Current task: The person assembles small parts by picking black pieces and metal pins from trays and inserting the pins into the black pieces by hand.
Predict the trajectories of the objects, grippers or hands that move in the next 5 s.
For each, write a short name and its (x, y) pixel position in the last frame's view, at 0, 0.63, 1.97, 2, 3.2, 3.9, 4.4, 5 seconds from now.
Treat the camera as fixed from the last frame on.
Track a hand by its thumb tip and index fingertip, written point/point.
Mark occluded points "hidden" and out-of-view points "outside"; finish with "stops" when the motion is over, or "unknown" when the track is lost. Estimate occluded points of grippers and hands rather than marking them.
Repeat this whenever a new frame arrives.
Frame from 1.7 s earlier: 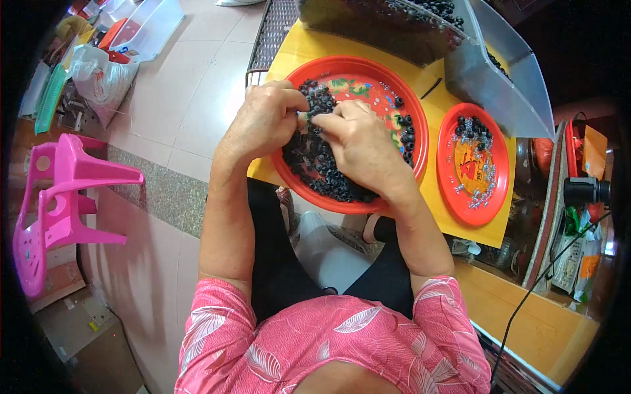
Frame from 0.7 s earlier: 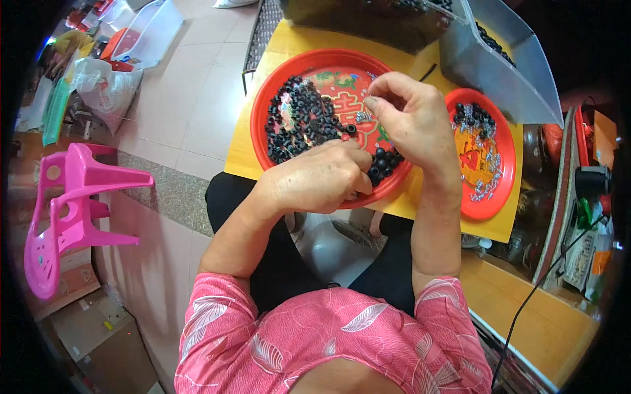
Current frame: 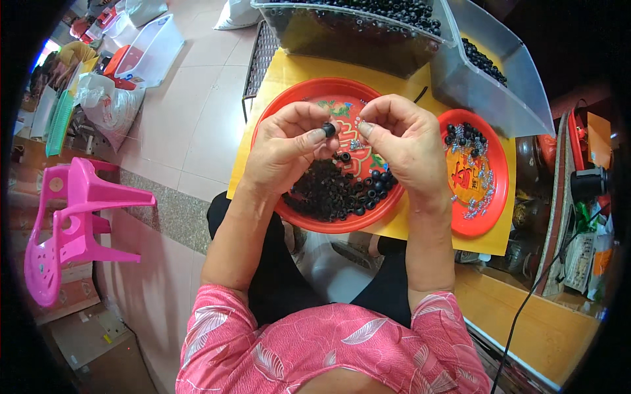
black round plastic bead: (328, 129) (333, 140) (333, 128) (333, 128) (330, 131) (326, 122) (324, 117) (300, 104)
left hand: (321, 131)/(327, 118) (333, 147)/(336, 131) (330, 138)/(333, 122) (330, 138)/(332, 120) (325, 120)/(328, 135) (315, 118)/(329, 112) (314, 113)/(324, 108) (289, 105)/(296, 97)
right hand: (363, 123)/(360, 117) (339, 134)/(340, 143) (342, 133)/(339, 137) (342, 133)/(339, 138) (343, 136)/(341, 133) (337, 118)/(335, 116) (328, 128)/(328, 113) (344, 146)/(348, 146)

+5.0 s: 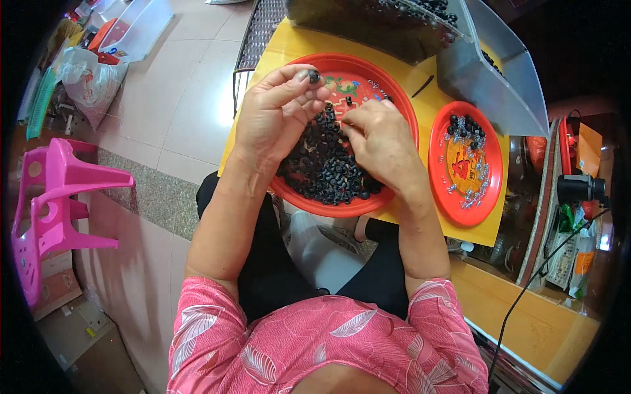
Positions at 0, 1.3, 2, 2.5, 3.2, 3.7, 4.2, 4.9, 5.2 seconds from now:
black round plastic bead: (313, 76) (343, 100) (345, 107) (356, 131) hidden hidden hidden hidden hidden
black round plastic bead: (356, 142) (356, 142) (356, 142) (356, 142) (356, 142) (355, 129) (353, 117) (366, 117) (364, 117)
left hand: (300, 76)/(308, 69) (335, 100)/(345, 85) (346, 113)/(348, 96) (351, 141)/(363, 121) (344, 116)/(346, 107) (346, 149)/(349, 140) (349, 124)/(351, 112) (367, 123)/(367, 114) (366, 121)/(364, 112)
right hand: (352, 126)/(355, 126) (380, 103)/(372, 92) (370, 109)/(359, 98) (373, 129)/(359, 118) (450, 87)/(436, 78) (369, 129)/(372, 123) (381, 107)/(382, 108) (379, 107)/(374, 110) (376, 111)/(372, 119)

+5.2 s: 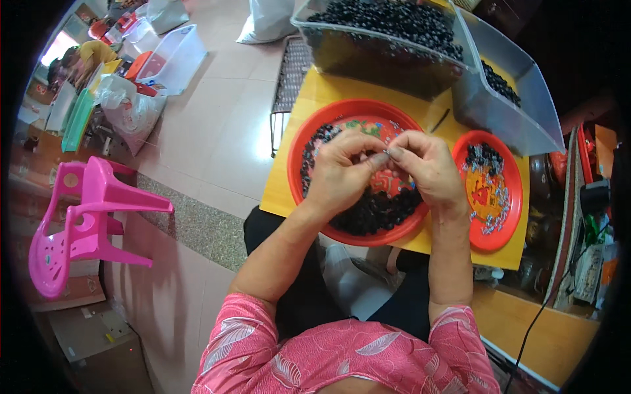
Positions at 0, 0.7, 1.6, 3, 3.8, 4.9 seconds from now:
black round plastic bead: (381, 156) (378, 155) (376, 154) (353, 140) (373, 154) (381, 178)
small metal spring pin: (392, 150) (399, 142) (381, 157) hidden hidden hidden
left hand: (385, 159)/(383, 152) (378, 156)/(385, 148) (365, 155)/(370, 142) (347, 138)/(355, 127) (371, 160)/(375, 145) (380, 190)/(383, 175)
right hand: (392, 150)/(389, 158) (405, 147)/(402, 144) (388, 159)/(383, 156) (389, 151)/(388, 148) (398, 152)/(396, 146) (393, 181)/(383, 177)

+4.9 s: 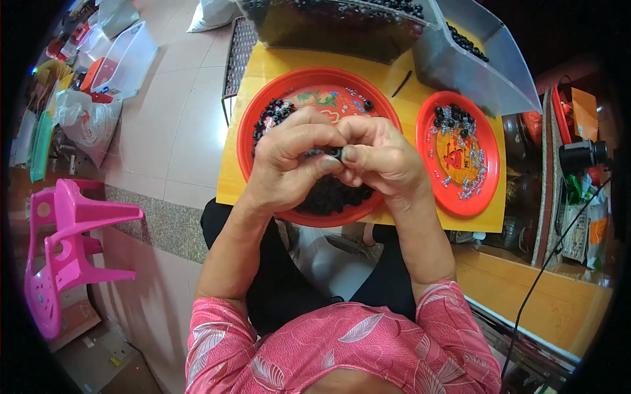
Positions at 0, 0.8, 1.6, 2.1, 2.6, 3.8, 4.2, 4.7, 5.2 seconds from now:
black round plastic bead: hidden hidden (311, 120) (310, 117) (313, 121) (303, 116) (272, 100) (285, 104) (322, 123)
left hand: (337, 165)/(339, 148) (305, 119)/(308, 111) (305, 114)/(311, 105) (301, 112)/(308, 108) (303, 117)/(315, 105) (296, 113)/(305, 104) (264, 101)/(271, 90) (276, 104)/(284, 93) (315, 126)/(322, 107)
right hand: (349, 153)/(338, 150) (373, 104)/(371, 94) (354, 120)/(350, 110) (371, 140)/(367, 133) (353, 116)/(340, 109) (370, 117)/(372, 117) (345, 140)/(341, 133) (330, 145)/(326, 143) (349, 121)/(338, 111)

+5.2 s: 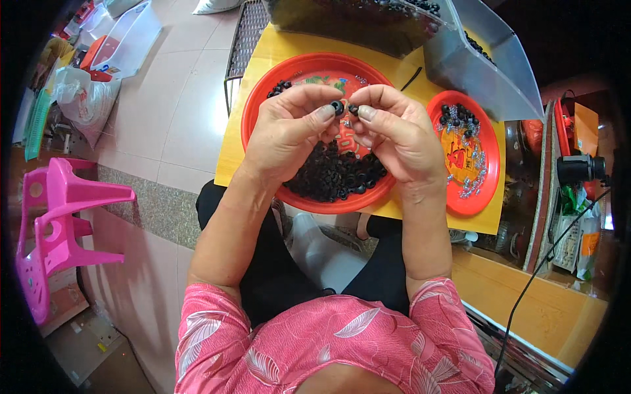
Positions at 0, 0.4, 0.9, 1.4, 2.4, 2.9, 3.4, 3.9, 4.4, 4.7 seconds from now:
black round plastic bead: (337, 107) (337, 111) (345, 121) (497, 34) hidden hidden hidden hidden hidden hidden
black round plastic bead: hidden hidden hidden hidden hidden hidden (332, 108) (339, 119) (313, 88) (312, 85)
left hand: (330, 109)/(338, 92) (333, 112)/(340, 99) (344, 126)/(352, 113) (319, 91)/(318, 80) (363, 158)/(376, 149) (340, 123)/(342, 115) (324, 111)/(334, 96) (339, 119)/(343, 107) (303, 90)/(313, 76) (300, 87)/(311, 73)
right hand: (366, 108)/(354, 97) (357, 109)/(348, 102) (361, 114)/(345, 120) (506, 46)/(486, 42) (389, 138)/(383, 130) (377, 143)/(373, 136) (376, 114)/(374, 109) (346, 120)/(350, 115) (352, 127)/(346, 118) (344, 142)/(337, 139)

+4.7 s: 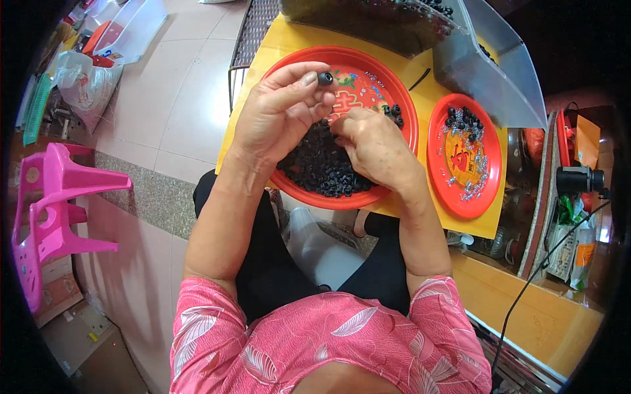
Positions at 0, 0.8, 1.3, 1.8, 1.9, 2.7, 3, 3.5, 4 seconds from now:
black round plastic bead: (324, 78) (342, 97) (349, 109) (353, 115) (355, 118) (349, 105) (344, 106) (348, 105) (350, 112)
left hand: (312, 79)/(323, 66) (330, 97)/(339, 81) (344, 112)/(352, 97) (351, 122)/(360, 104) (349, 126)/(360, 106) (343, 113)/(354, 97) (342, 117)/(351, 99) (346, 110)/(351, 97) (350, 122)/(353, 102)
right hand: (350, 138)/(343, 134) (362, 114)/(358, 105) (370, 105)/(362, 103) (373, 104)/(356, 110) (372, 106)/(354, 112) (370, 92)/(356, 102) (360, 97)/(354, 101) (372, 102)/(371, 102) (369, 104)/(366, 112)

